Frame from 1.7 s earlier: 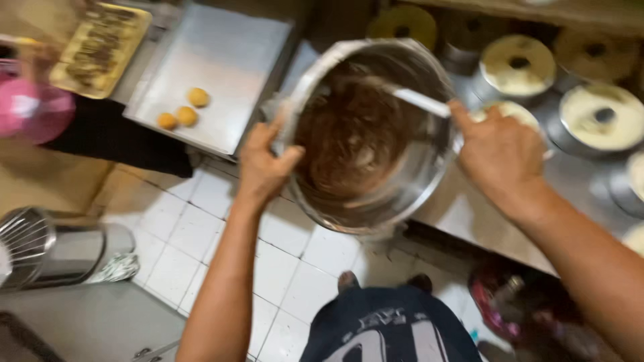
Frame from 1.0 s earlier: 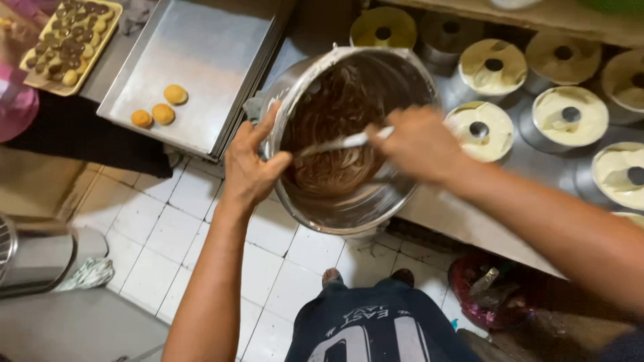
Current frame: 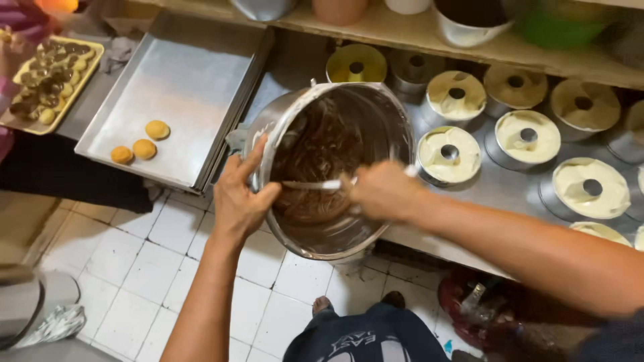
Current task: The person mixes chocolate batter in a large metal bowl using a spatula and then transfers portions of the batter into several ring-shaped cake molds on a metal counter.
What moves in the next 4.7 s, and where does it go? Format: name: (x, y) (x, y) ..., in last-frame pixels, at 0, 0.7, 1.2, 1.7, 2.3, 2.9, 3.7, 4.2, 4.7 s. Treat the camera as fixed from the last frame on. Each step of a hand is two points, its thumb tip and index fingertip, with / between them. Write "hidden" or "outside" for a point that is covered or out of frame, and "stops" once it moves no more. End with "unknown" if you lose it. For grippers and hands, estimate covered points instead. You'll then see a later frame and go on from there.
large metal mixing bowl: (334, 169) (327, 163) (323, 158) (328, 152) (332, 148) (336, 161) (342, 159) (340, 157) (342, 150)
white long-handled spatula: (332, 184) (336, 187) (352, 148) (383, 103) (356, 149) (387, 141) (413, 159) (352, 204) (352, 174)
left hand: (273, 189)/(264, 139) (279, 184)/(265, 134) (266, 180)/(255, 130) (281, 159)/(268, 117) (291, 167)/(274, 123) (292, 181)/(278, 130) (300, 172)/(289, 123) (296, 173)/(285, 124) (298, 168)/(285, 119)
right hand: (364, 196)/(356, 188) (362, 209)/(364, 199) (393, 161)/(388, 157) (406, 111)/(395, 90) (391, 164)/(393, 161) (409, 157)/(409, 147) (437, 176)/(432, 162) (361, 229)/(372, 234) (370, 187)/(374, 188)

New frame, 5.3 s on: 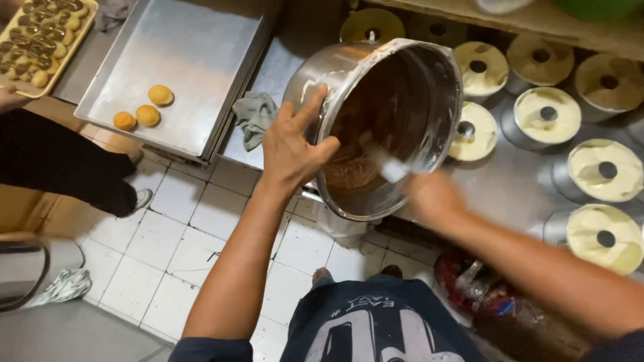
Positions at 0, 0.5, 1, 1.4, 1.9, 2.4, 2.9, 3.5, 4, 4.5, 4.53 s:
large metal mixing bowl: (378, 127) (380, 124) (379, 122) (377, 123) (375, 123) (377, 120) (390, 127) (369, 134) (379, 141) (369, 118) (368, 118)
white long-handled spatula: (392, 169) (365, 168) (408, 117) (405, 117) (435, 131) (372, 181) (398, 212) (393, 141) (366, 167) (403, 190) (405, 200)
left hand: (332, 142)/(323, 88) (336, 138)/(329, 86) (335, 138)/(326, 87) (336, 136)/(329, 86) (330, 140)/(321, 89) (335, 134)/(330, 81) (335, 156)/(327, 101) (304, 174)/(293, 144) (310, 181)/(296, 132) (308, 131)/(299, 85) (308, 130)/(299, 84)
right hand: (405, 190)/(404, 191) (377, 189)/(381, 192) (428, 163)/(430, 160) (425, 138)/(426, 135) (453, 157)/(459, 146) (385, 203)/(393, 210) (418, 252)/(432, 269) (412, 153)/(404, 150) (375, 174)/(363, 169) (463, 229)/(440, 202) (471, 244)/(447, 212)

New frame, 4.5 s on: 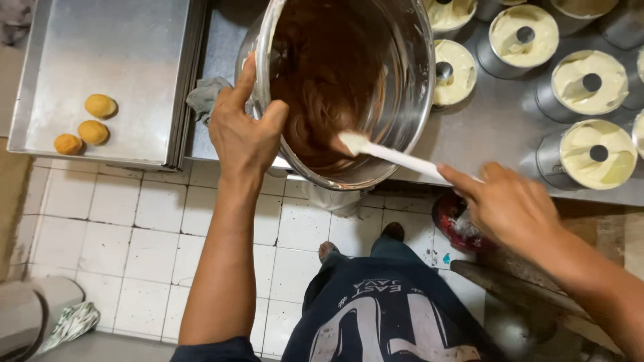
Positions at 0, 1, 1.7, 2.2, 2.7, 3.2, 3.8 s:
large metal mixing bowl: (340, 75) (368, 66) (370, 79) (361, 91) (377, 111) (392, 105) (367, 77)
white long-handled spatula: (397, 158) (426, 183) (493, 181) (450, 201) (406, 166) (409, 203) (425, 195)
left hand: (275, 104)/(250, 52) (314, 120)/(299, 74) (307, 105)/(275, 58) (286, 102)/(273, 45) (311, 123)/(314, 59) (337, 113)/(327, 52) (306, 90)/(296, 80)
right hand: (475, 188)/(444, 160) (474, 215)/(453, 221) (551, 234)/(543, 217) (560, 255)/(533, 227) (465, 181)/(454, 164) (475, 230)/(458, 222) (480, 238)/(454, 232)

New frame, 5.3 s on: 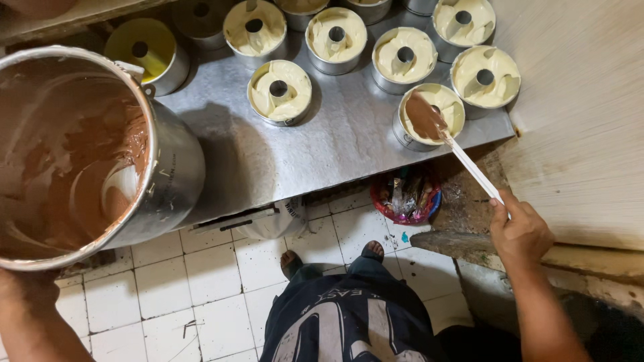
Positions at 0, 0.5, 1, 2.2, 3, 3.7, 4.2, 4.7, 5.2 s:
large metal mixing bowl: hidden hidden (86, 163) (86, 163) (86, 163) (86, 163) (88, 148) (202, 161) (225, 156)
white long-handled spatula: (461, 156) (455, 169) (460, 188) (452, 164) (436, 207) (416, 149) (398, 97) (227, 152) (264, 212)
ring-shaped metal cake mold: (430, 117) (430, 117) (430, 117) (401, 131) (372, 126) (358, 130) stops
right hand: (499, 201)/(499, 191) (493, 221)/(491, 203) (508, 243)/(505, 228) (470, 221)/(471, 208) (484, 247)/(482, 234) unknown

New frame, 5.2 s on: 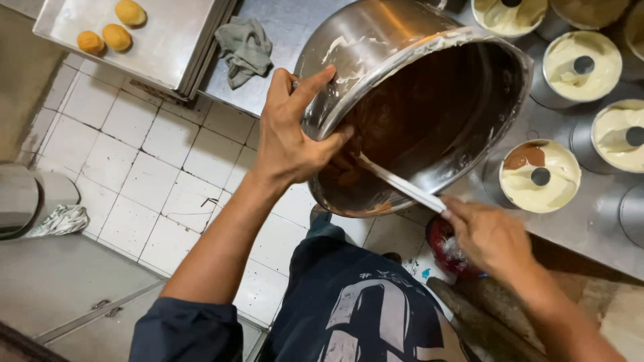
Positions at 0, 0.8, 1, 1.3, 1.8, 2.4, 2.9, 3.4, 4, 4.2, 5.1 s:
large metal mixing bowl: (413, 111) (359, 74) (314, 46) (287, 28) (294, 34) stops
white long-handled spatula: (397, 182) (456, 191) (553, 228) (570, 244) (582, 235) (605, 253) (591, 257) (588, 258) (641, 283) (614, 272) (528, 243)
ring-shaped metal cake mold: (536, 176) (536, 176) (536, 176) (536, 176) (536, 176) (556, 176) (546, 179) (529, 174) (529, 171) (532, 169) (519, 176)
left hand: (346, 134)/(329, 68) (306, 77)/(287, 72) (255, 46)/(258, 48) (225, 35)/(239, 28) (307, 173)/(315, 175) (499, 179)/(499, 166) (503, 162)/(505, 149) (511, 151)/(519, 139) (527, 146)/(529, 141) (503, 136)/(506, 129) (498, 153)/(502, 143)
right hand: (450, 211)/(444, 196) (494, 259)/(475, 254) (575, 305)/(549, 291) (616, 324)/(604, 318) (643, 302)/(643, 302) outside outside outside outside (631, 352)/(621, 343) (540, 300)/(554, 290)

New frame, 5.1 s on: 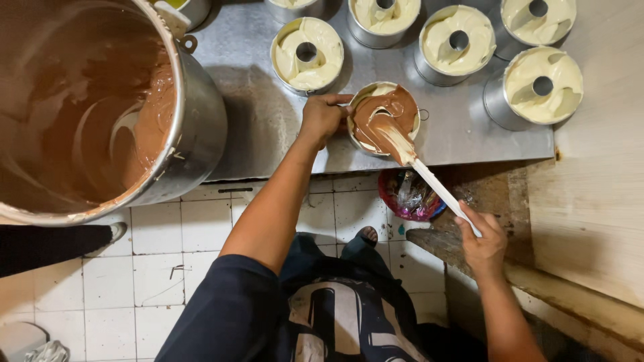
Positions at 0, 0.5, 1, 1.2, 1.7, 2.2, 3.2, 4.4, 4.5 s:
large metal mixing bowl: (89, 106) (89, 106) (89, 106) (89, 106) (89, 106) (151, 94) (188, 112) (92, 102) (92, 102)
white long-handled spatula: (425, 173) (466, 209) (493, 189) (490, 179) (478, 111) (348, 88) (272, 212) (451, 127) (452, 126)
ring-shaped metal cake mold: (383, 120) (383, 117) (374, 107) stops
left hand: (355, 108)/(354, 98) (350, 108)/(354, 98) (341, 138)/(333, 121) (298, 171)/(287, 160) outside/(14, 198) (13, 164)/(4, 158) (78, 166)/(31, 170) (341, 121)/(336, 109) (342, 120)/(337, 107)
right hand: (457, 218)/(461, 205) (516, 268)/(518, 251) (479, 259)/(491, 245) (476, 253)/(488, 238) (478, 192)/(480, 179) (432, 149)/(422, 120) (332, 232)/(322, 236) (510, 182)/(509, 166) (510, 183)/(510, 167)

